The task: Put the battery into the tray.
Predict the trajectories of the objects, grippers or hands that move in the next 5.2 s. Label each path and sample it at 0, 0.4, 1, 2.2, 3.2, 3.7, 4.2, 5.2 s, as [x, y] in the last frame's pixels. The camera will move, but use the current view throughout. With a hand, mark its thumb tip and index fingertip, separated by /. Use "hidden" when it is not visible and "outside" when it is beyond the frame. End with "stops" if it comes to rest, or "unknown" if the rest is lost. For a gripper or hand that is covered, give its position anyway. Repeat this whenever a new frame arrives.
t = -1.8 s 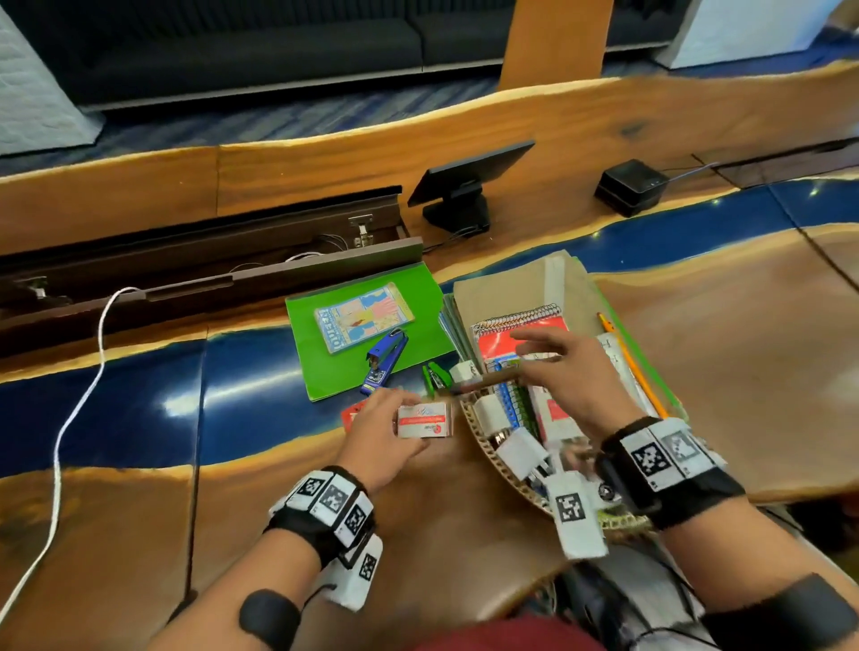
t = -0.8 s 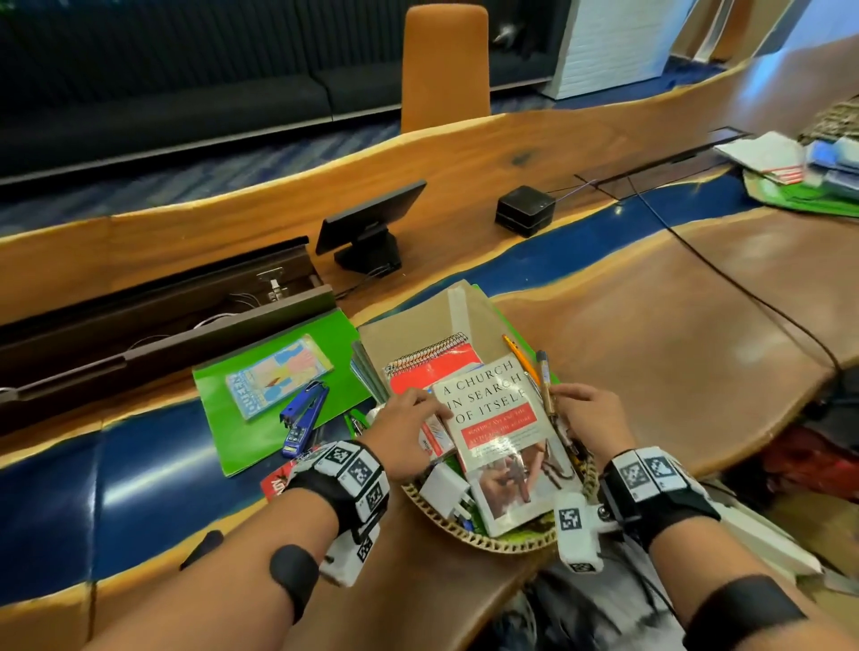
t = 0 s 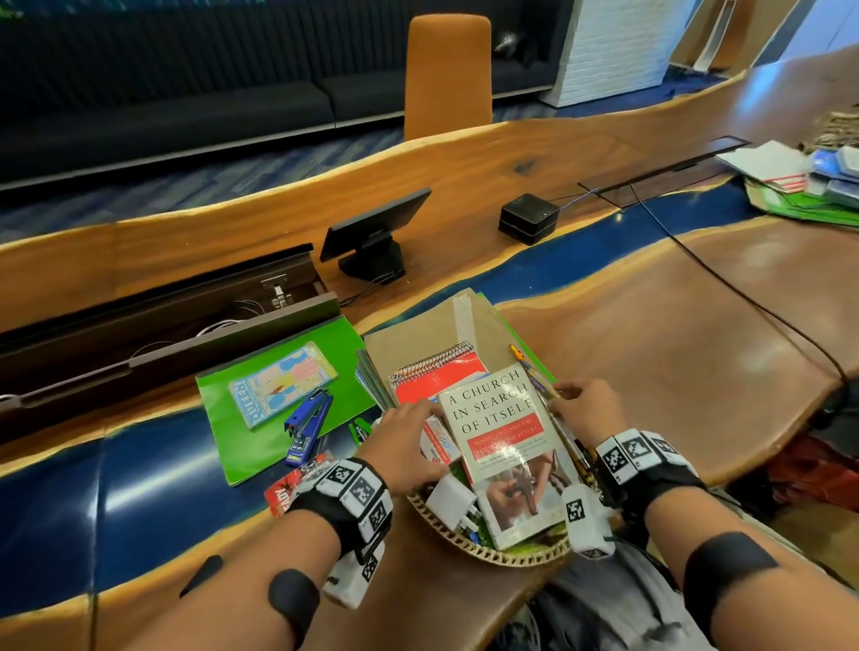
red Eveready battery pack: [290, 490] [290, 490] [290, 490] [296, 495] [308, 519] [307, 475] [338, 409] [412, 377]
small green stapler: [360, 431] [360, 431] [360, 431] [355, 426] [312, 427] [499, 348] [526, 489] [538, 530]
left hand: [448, 466]/[444, 409] [458, 457]/[442, 395] [450, 428]/[437, 392] [284, 501]/[272, 484] [289, 532]/[286, 515] [292, 478]/[300, 458] [321, 408]/[331, 389] [389, 367]/[403, 351]
right hand: [550, 403]/[551, 390] [548, 386]/[552, 388] [553, 368]/[564, 350] [333, 462]/[340, 425] [312, 453]/[311, 394] [475, 364]/[490, 330] [534, 512]/[520, 482] [461, 375]/[456, 324]

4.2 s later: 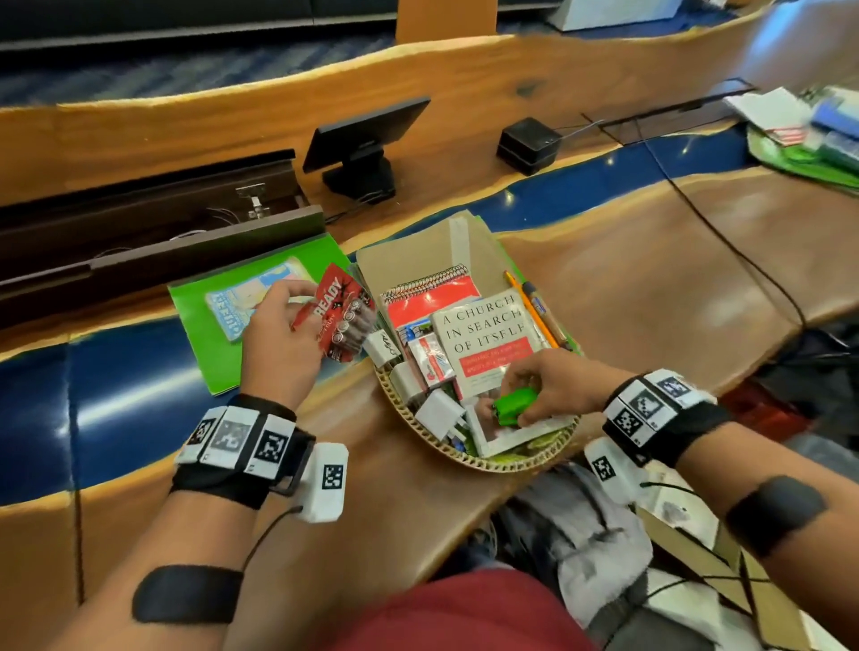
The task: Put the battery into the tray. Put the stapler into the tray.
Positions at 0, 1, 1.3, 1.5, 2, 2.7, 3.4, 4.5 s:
red Eveready battery pack: [338, 311] [421, 278] [422, 245] [425, 251] [424, 271] [414, 259] stops
small green stapler: [515, 404] [523, 441] stops
blue stapler: [291, 336] [291, 336] [291, 336] [291, 336] [291, 336] [285, 328] [288, 344] [334, 280]
left hand: [315, 314]/[328, 292] [391, 274]/[410, 253] [397, 245]/[386, 219] [410, 299]/[404, 263] [405, 314]/[418, 272] [282, 351]/[264, 332] [287, 385]/[276, 379] [305, 327]/[294, 312]
right hand: [520, 425]/[510, 398] [464, 288]/[462, 235] [444, 264]/[444, 248] [441, 267]/[444, 254] [448, 287]/[464, 262] [304, 309]/[287, 299] [294, 365]/[289, 336] [366, 283]/[348, 271]

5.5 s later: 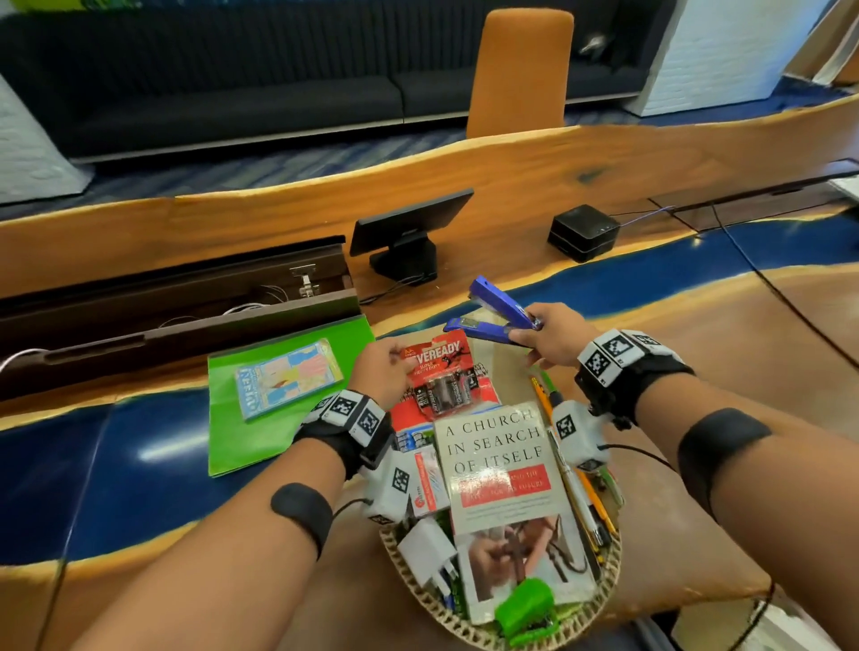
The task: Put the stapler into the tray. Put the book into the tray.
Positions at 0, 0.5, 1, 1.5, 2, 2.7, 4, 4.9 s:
red Eveready battery pack: [442, 375] [465, 375] [460, 378] [467, 383] [464, 385] [473, 393] stops
blue stapler: [491, 313] [446, 343] [435, 348] [442, 369] stops
small light blue Queen book: [289, 378] [289, 378] [289, 378] [289, 378] [289, 378] [289, 378] [290, 377] [273, 474]
glossy green folder: [293, 393] [293, 393] [293, 393] [293, 393] [293, 393] [293, 393] [282, 383] [252, 468]
left hand: [413, 361]/[414, 360] [432, 366]/[440, 362] [428, 367]/[428, 362] [446, 376]/[436, 369] [396, 389]/[422, 359] [396, 414]/[407, 394] [241, 436]/[245, 402] [211, 555]/[223, 539]
right hand: [509, 332]/[515, 332] [485, 366]/[476, 362] [476, 379]/[477, 375] [522, 363]/[465, 344] [515, 383]/[468, 358] [492, 357]/[436, 356] [290, 399]/[299, 377] [283, 493]/[312, 442]

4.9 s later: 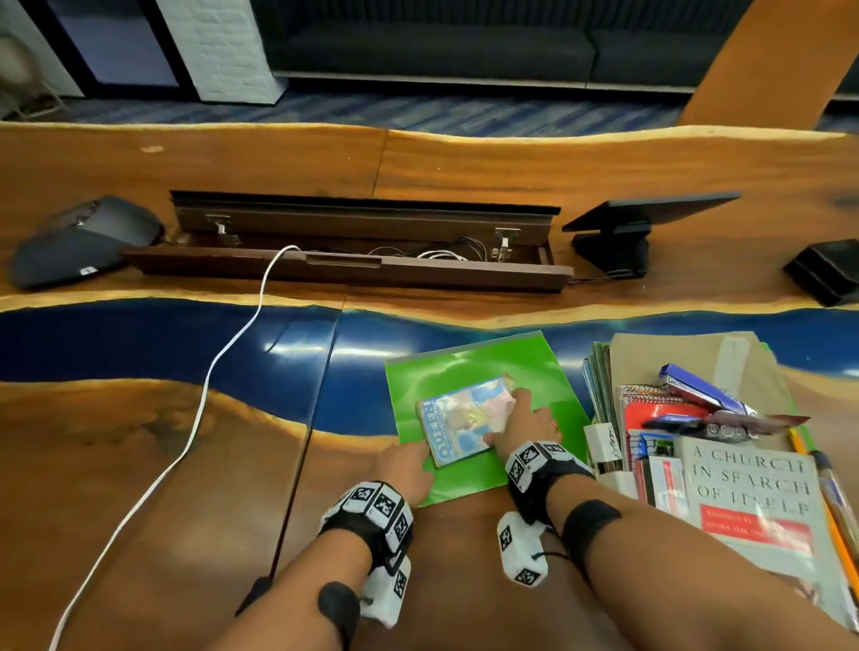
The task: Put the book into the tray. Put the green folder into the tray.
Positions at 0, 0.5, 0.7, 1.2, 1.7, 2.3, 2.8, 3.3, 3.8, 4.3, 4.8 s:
small light blue Queen book: [468, 419] [479, 417] [482, 396] [603, 385] [779, 496] [789, 548] [823, 573] [778, 509] stops
glossy green folder: [483, 413] [493, 419] [493, 419] [493, 419] [493, 419] [493, 419] [493, 419] [485, 414] [488, 416] [481, 420] [477, 324]
left hand: [424, 469]/[427, 459] [427, 466]/[425, 445] [437, 432]/[436, 429] [532, 379]/[525, 347] [696, 447]/[704, 427] [729, 503]/[737, 477] [644, 447]/[674, 435] [453, 407]/[454, 378] [428, 397]/[402, 364] [407, 400]/[389, 375] [416, 278]/[427, 262]
right hand: [485, 441]/[516, 405] [511, 420]/[526, 392] [513, 407]/[540, 349] [675, 411]/[659, 402] [821, 576]/[825, 560] [832, 633]/[845, 608] [758, 513]/[754, 498] [532, 432]/[522, 421] [510, 462]/[499, 443] [507, 461]/[499, 441] [544, 323]/[554, 259]

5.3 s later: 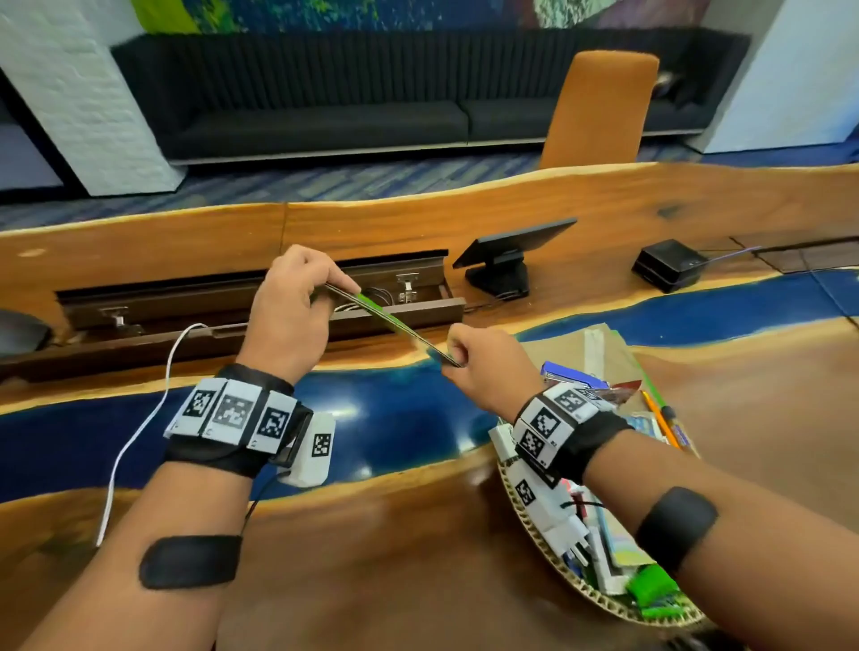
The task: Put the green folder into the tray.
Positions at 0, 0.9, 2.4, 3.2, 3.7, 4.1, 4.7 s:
glossy green folder: [389, 319] [384, 287] [380, 295] [394, 256] [399, 274] [395, 277] [430, 284]
brown paper envelope: [580, 352] [580, 352] [518, 367] [523, 370] stops
left hand: [328, 297]/[358, 286] [381, 328]/[385, 318] [348, 337]/[315, 305] [365, 303]/[330, 274] [371, 319]/[336, 289] [370, 321]/[334, 293] [397, 321]/[365, 292]
right hand: [446, 368]/[466, 362] [413, 387]/[419, 370] [522, 345]/[495, 342] [514, 360]/[510, 364] [530, 370]/[502, 340] [532, 359]/[512, 353] [533, 367]/[509, 355]

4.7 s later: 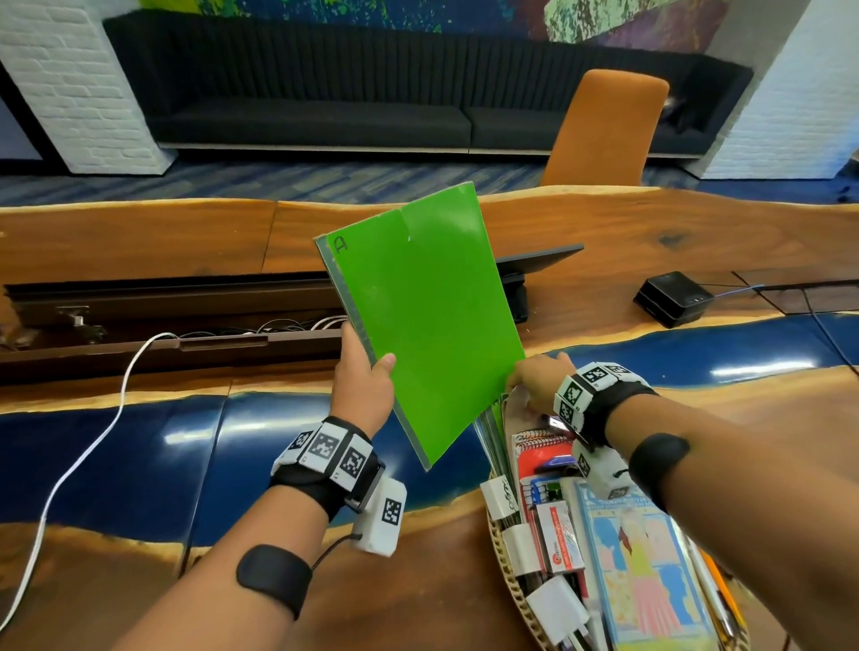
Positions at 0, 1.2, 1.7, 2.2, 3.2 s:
glossy green folder: [425, 318] [530, 347] [544, 353] [547, 353] [503, 385]
left hand: [386, 355]/[352, 319] [485, 367]/[456, 335] [491, 390]/[470, 334] [503, 383]/[470, 325] [501, 430]/[486, 387]

